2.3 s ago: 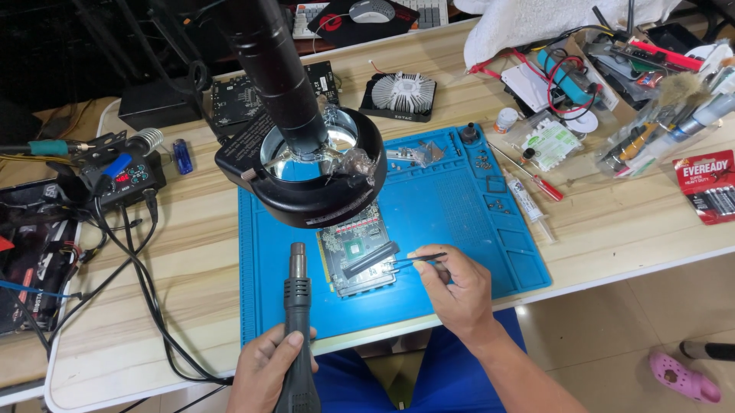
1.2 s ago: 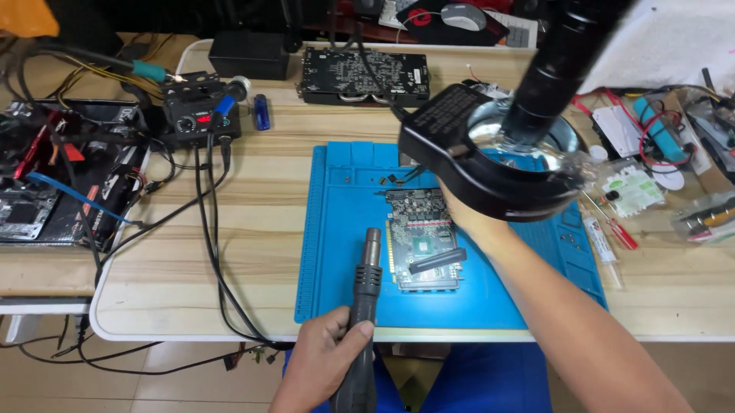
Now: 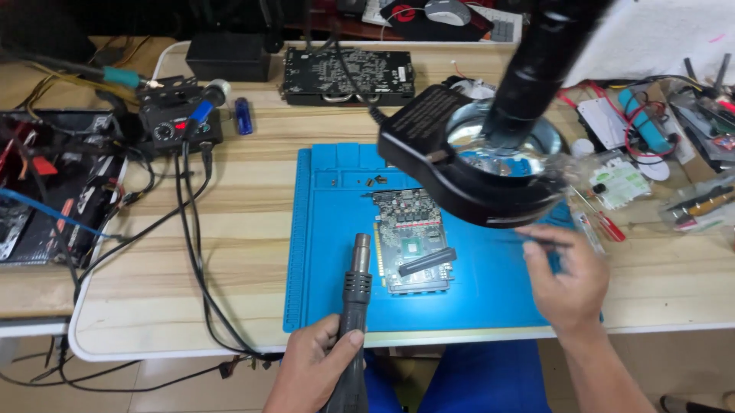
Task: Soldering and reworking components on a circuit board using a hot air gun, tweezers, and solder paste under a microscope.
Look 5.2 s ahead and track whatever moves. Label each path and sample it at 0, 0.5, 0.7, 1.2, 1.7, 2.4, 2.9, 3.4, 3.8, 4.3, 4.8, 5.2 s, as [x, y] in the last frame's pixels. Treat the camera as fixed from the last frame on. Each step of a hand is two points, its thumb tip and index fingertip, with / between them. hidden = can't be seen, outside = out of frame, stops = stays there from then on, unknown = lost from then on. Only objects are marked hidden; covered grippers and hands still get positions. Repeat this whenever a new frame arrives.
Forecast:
black hot air gun: [354, 324] [346, 315] [344, 317] [349, 332] [437, 353] [544, 305] [537, 283] stops
black tweezers: [534, 240] [530, 270] [529, 271] [515, 265] [508, 261] stops
graphics card with green chip: [412, 237] [412, 237] [412, 237] [412, 237] [412, 237] [412, 237] [415, 258] [419, 259] [424, 265] stops
left hand: [360, 330]/[353, 347] [349, 320]/[360, 323] [348, 317]/[360, 321] [352, 325]/[363, 324] [463, 385]/[449, 368] [365, 216]/[366, 204] [368, 201]/[363, 207] [373, 197]/[371, 201] [385, 194]/[384, 194] [415, 270]/[406, 254] [414, 263]/[400, 256] [402, 261]/[400, 260]
right hand: [528, 239]/[530, 232] [529, 276]/[535, 267] [528, 278]/[534, 270] [524, 277]/[524, 273] outside/[432, 357] [551, 360]/[524, 314] [549, 322]/[527, 294] [545, 324]/[526, 297] stops

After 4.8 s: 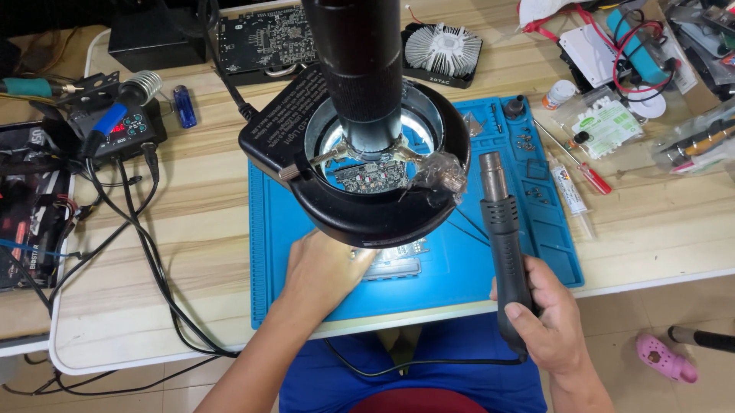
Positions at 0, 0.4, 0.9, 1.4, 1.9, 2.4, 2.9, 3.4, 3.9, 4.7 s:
black hot air gun: [506, 252] [506, 252] [507, 251] [505, 251] [505, 252] [507, 253] [424, 281] [323, 309] [321, 289] [324, 293]
graphics card with green chip: [390, 249] [390, 249] [390, 249] [383, 239] [383, 233] [387, 234] [382, 231] [382, 231] [382, 231] [382, 224]
left hand: [376, 244]/[363, 238] [361, 245]/[360, 243] [355, 236]/[341, 253] [329, 176]/[337, 159] [337, 175]/[343, 166] [334, 179]/[342, 164] [411, 358]/[422, 307] [329, 328]/[353, 305] [323, 305]/[343, 276] [329, 314]/[355, 294]
right hand: [511, 301]/[497, 270] [510, 301]/[498, 268] [510, 301]/[498, 270] [510, 300]/[498, 268] [511, 300]/[497, 268] [512, 301]/[499, 269] [426, 343]/[426, 292] [411, 298]/[414, 274] [422, 275]/[417, 277] [418, 165]/[420, 166]

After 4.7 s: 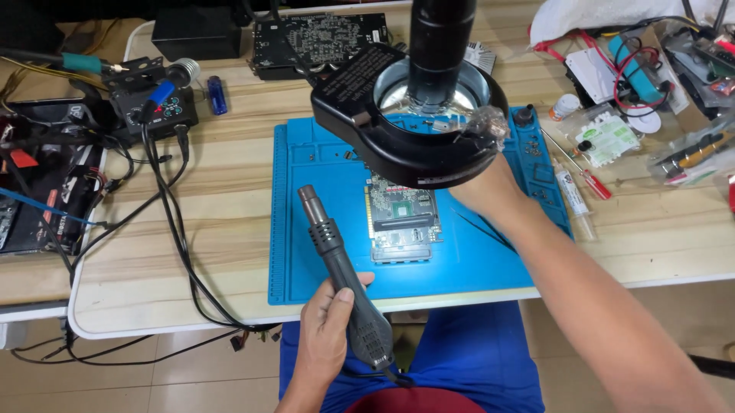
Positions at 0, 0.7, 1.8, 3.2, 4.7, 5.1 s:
black hot air gun: [341, 273] [356, 280] [337, 274] [321, 259] [332, 262] [332, 263]
solder paste syringe: [573, 197] [573, 197] [573, 197] [578, 199] [480, 278] [466, 269]
left hand: [347, 291]/[369, 277] [359, 296]/[377, 274] [343, 289]/[363, 273] [319, 271]/[342, 286] [332, 280]/[351, 290] [331, 281]/[351, 290]
right hand: [436, 159]/[438, 161] [420, 144]/[429, 157] [433, 153]/[424, 134] [585, 207]/[596, 193] [533, 316]/[496, 264] [523, 287]/[475, 263]

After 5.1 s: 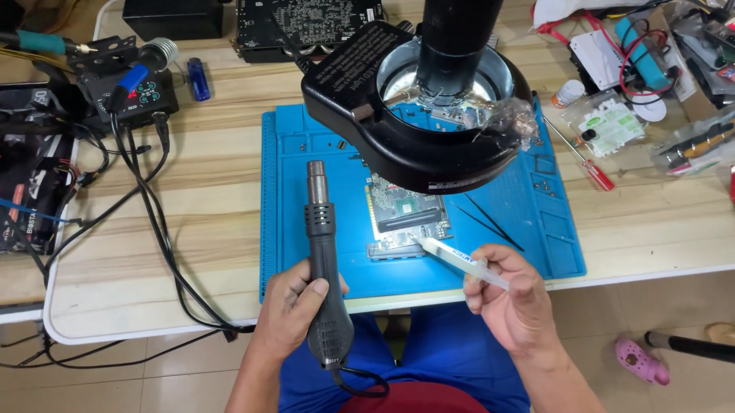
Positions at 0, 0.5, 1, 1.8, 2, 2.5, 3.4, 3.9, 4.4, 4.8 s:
solder paste syringe: [464, 263] [461, 263] [459, 264] [459, 263] [459, 264] [458, 264] [461, 268] [456, 274] stops
right hand: [525, 284]/[474, 257] [516, 284]/[471, 256] [516, 286]/[467, 258] [515, 286]/[465, 259] [514, 285]/[465, 259] [511, 285]/[464, 261] [516, 290]/[466, 265] [513, 301]/[462, 269] [508, 297]/[460, 268] [506, 297]/[459, 269]

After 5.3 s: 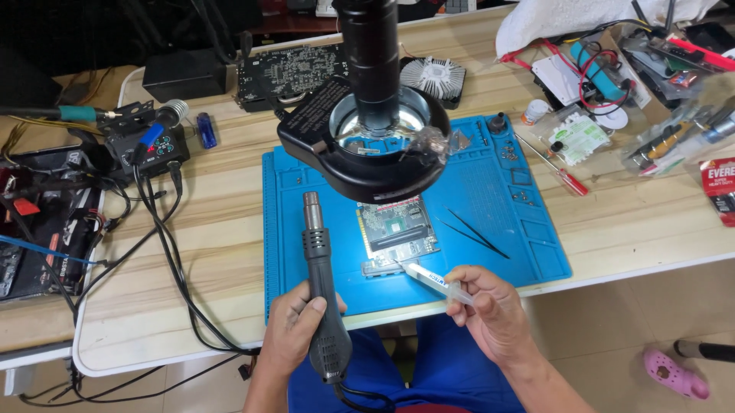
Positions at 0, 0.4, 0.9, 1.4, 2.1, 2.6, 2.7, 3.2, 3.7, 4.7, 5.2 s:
solder paste syringe: [438, 283] [437, 283] [439, 284] [441, 285] [464, 265] [437, 219] [436, 217] stops
right hand: [485, 302]/[447, 279] [483, 300]/[443, 279] [486, 302]/[445, 280] [487, 301]/[447, 279] [526, 264]/[474, 256] [467, 174]/[438, 204] [466, 174]/[437, 203] [448, 187]/[430, 202] [443, 186]/[426, 199] [443, 182]/[432, 200] [446, 178]/[456, 203]

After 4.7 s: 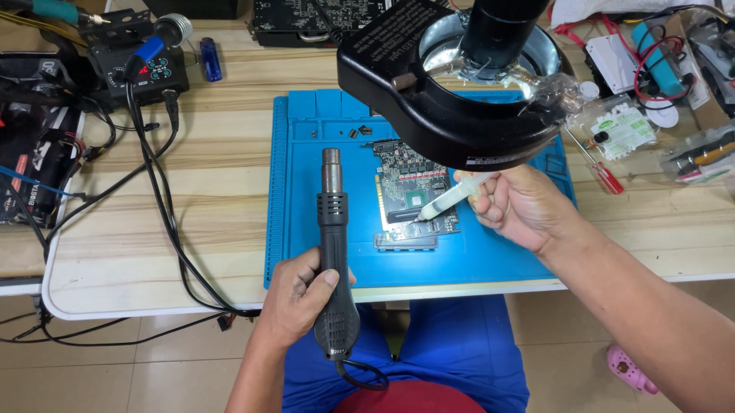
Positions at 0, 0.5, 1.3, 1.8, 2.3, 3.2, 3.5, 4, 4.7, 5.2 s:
solder paste syringe: [457, 194] [457, 194] [405, 284] [394, 282] stops
right hand: [479, 157]/[461, 176] [482, 154]/[489, 183] [376, 348]/[395, 303] [364, 344]/[383, 299] [364, 344]/[383, 299] [374, 338]/[386, 294] stops

